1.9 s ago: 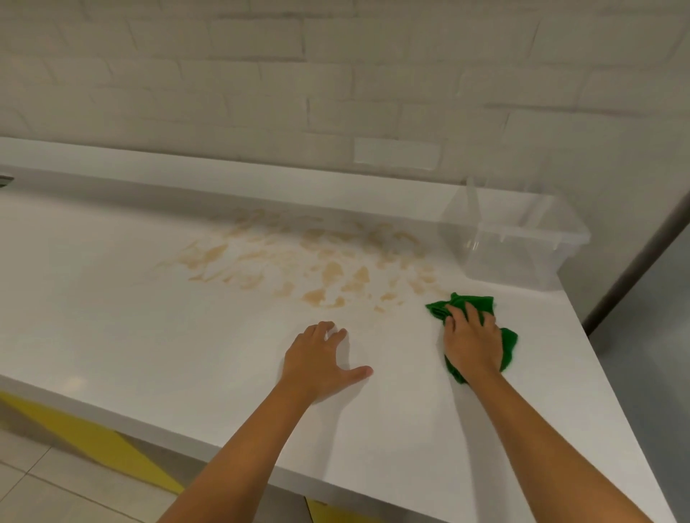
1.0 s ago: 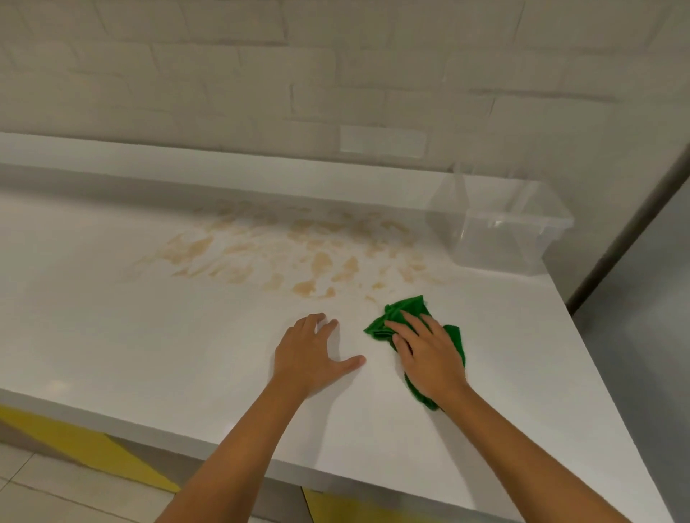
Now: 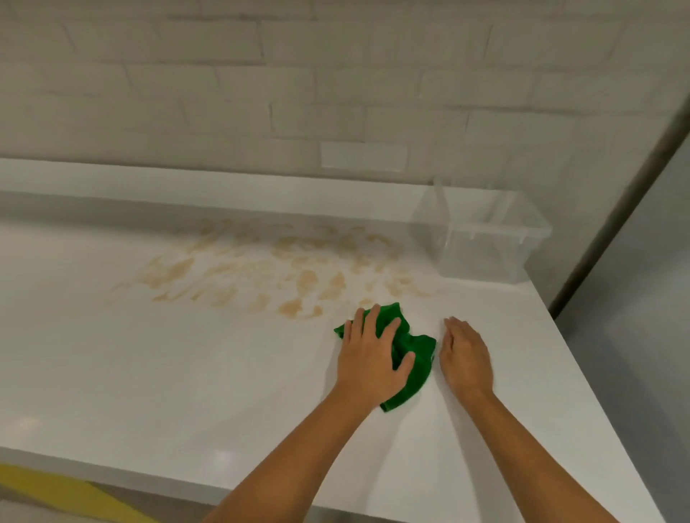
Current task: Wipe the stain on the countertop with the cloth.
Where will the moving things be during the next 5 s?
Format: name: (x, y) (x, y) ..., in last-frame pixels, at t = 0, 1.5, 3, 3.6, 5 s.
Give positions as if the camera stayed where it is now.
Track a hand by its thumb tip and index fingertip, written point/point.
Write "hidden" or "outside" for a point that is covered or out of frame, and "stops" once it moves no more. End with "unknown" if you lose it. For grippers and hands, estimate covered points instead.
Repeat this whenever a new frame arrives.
green cloth: (388, 352) (331, 351) (243, 325) (217, 312) (224, 309)
left hand: (414, 348)/(396, 314) (368, 354)/(349, 326) (276, 331)/(268, 299) (232, 311)/(238, 293) (251, 306)/(242, 285)
right hand: (449, 335)/(448, 319) (449, 340)/(449, 320) (369, 331)/(376, 315) (368, 333)/(376, 315) (370, 334)/(376, 322)

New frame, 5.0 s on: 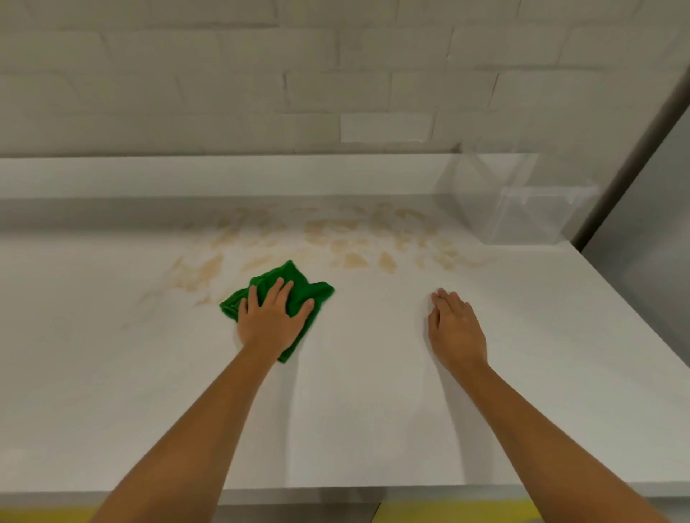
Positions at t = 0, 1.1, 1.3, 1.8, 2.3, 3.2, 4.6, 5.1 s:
green cloth: (278, 305) (247, 323) (280, 311) (231, 323) (194, 308) (121, 313) (145, 290) (218, 284)
left hand: (310, 299)/(289, 277) (283, 320)/(266, 292) (309, 311)/(301, 284) (257, 316)/(246, 291) (213, 302)/(210, 283) (153, 301)/(143, 285) (159, 284)/(157, 268) (235, 279)/(232, 261)
right hand: (438, 312)/(438, 298) (353, 311)/(363, 292) (352, 309)/(362, 292) (348, 310)/(361, 293) (354, 312)/(362, 293) (279, 302)/(292, 289) (274, 302)/(291, 291) (278, 303)/(290, 281)

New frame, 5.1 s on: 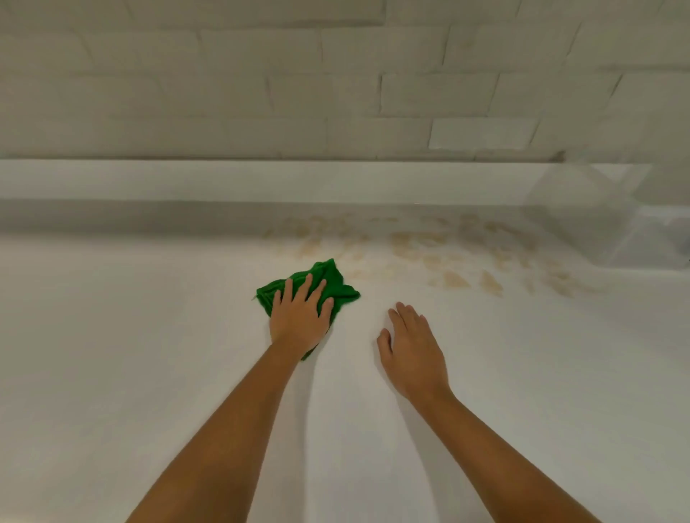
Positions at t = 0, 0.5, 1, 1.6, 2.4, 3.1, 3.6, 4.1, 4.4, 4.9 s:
green cloth: (308, 300) (302, 290) (283, 295) (322, 298) (327, 291) (361, 285) (396, 292) (408, 280) (386, 289) (470, 303)
left hand: (329, 296)/(320, 275) (327, 288)/(312, 268) (303, 292)/(293, 274) (338, 293)/(335, 275) (342, 286)/(339, 269) (376, 281)/(370, 266) (411, 289)/(406, 271) (437, 282)/(421, 261) (408, 289)/(398, 270) (502, 308)/(483, 281)
right hand: (385, 327)/(392, 301) (388, 334)/(391, 331) (438, 316)/(442, 295) (436, 315)/(442, 295) (459, 316)/(464, 293) (504, 321)/(510, 301) (505, 323)/(511, 304) (513, 319)/(510, 311) (509, 317)/(511, 297) (598, 331)/(590, 324)

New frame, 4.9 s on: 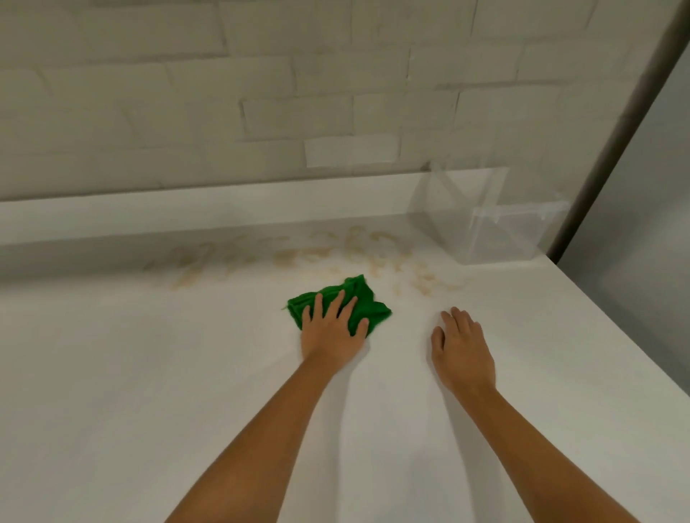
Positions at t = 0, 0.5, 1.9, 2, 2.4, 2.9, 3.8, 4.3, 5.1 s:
green cloth: (339, 314) (312, 326) (321, 301) (306, 292) (378, 303) (331, 285) (393, 306) (435, 290) (419, 292)
left hand: (364, 316)/(352, 291) (330, 319)/(322, 311) (334, 298)/(336, 285) (322, 287)/(320, 277) (395, 301)/(395, 284) (349, 282)/(342, 270) (415, 301)/(405, 283) (456, 286)/(450, 273) (439, 287)/(429, 272)
right hand: (441, 327)/(447, 320) (441, 330)/(444, 329) (438, 328)/(445, 318) (437, 327)/(444, 320) (440, 329)/(448, 313) (456, 320)/(459, 304) (522, 312)/(525, 300) (536, 303)/(537, 292) (535, 306)/(538, 293)

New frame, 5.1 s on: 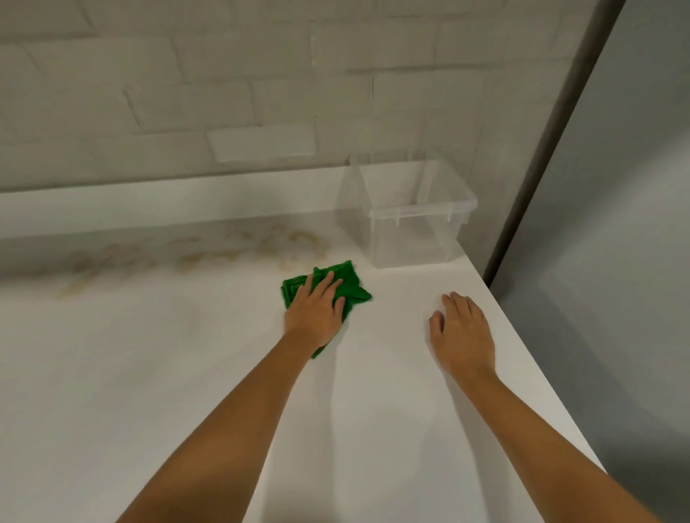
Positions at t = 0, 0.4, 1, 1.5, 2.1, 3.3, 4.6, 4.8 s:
green cloth: (325, 299) (322, 321) (264, 295) (274, 273) (290, 290) (212, 290) (189, 283) (147, 282)
left hand: (343, 294)/(339, 276) (348, 320)/(340, 295) (285, 293)/(275, 274) (294, 268)/(294, 254) (309, 283)/(311, 271) (231, 285)/(231, 271) (206, 277)/(209, 262) (163, 276)/(166, 263)
right hand: (439, 315)/(448, 300) (424, 306)/(425, 290) (374, 305)/(376, 288) (351, 286)/(357, 269) (352, 292)/(358, 279) (352, 290)/(358, 276) (240, 285)/(249, 270) (240, 286)/(250, 270)

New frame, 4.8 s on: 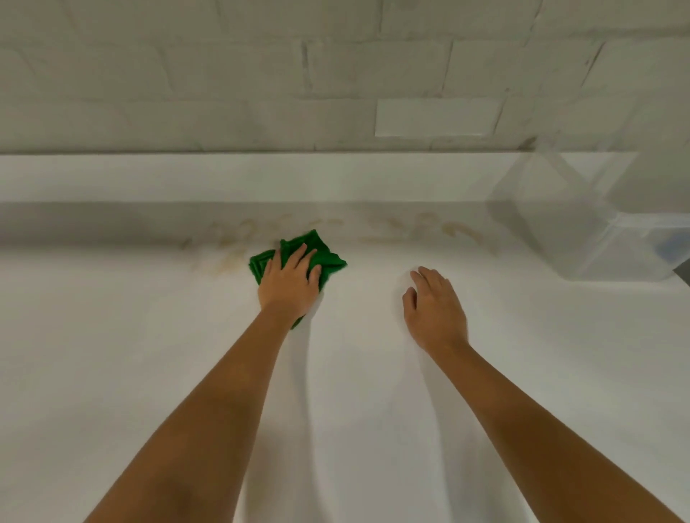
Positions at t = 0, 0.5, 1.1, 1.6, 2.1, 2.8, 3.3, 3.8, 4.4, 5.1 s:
green cloth: (296, 269) (312, 290) (277, 308) (258, 291) (273, 293) (242, 292) (167, 305) (155, 281) (164, 265) (186, 246)
left hand: (317, 264)/(312, 248) (339, 283)/(329, 262) (305, 301)/(289, 278) (280, 282)/(274, 265) (295, 289)/(293, 266) (265, 290)/(266, 268) (191, 297)/(183, 276) (178, 274)/(174, 257) (190, 256)/(179, 239) (212, 238)/(203, 221)
right hand: (413, 286)/(417, 268) (412, 294)/(416, 278) (414, 295)/(418, 286) (412, 290)/(414, 274) (342, 284)/(348, 265) (338, 292)/(346, 277) (335, 287)/(340, 275) (280, 286)/(284, 273) (278, 290)/(282, 284) (285, 273)/(291, 271)

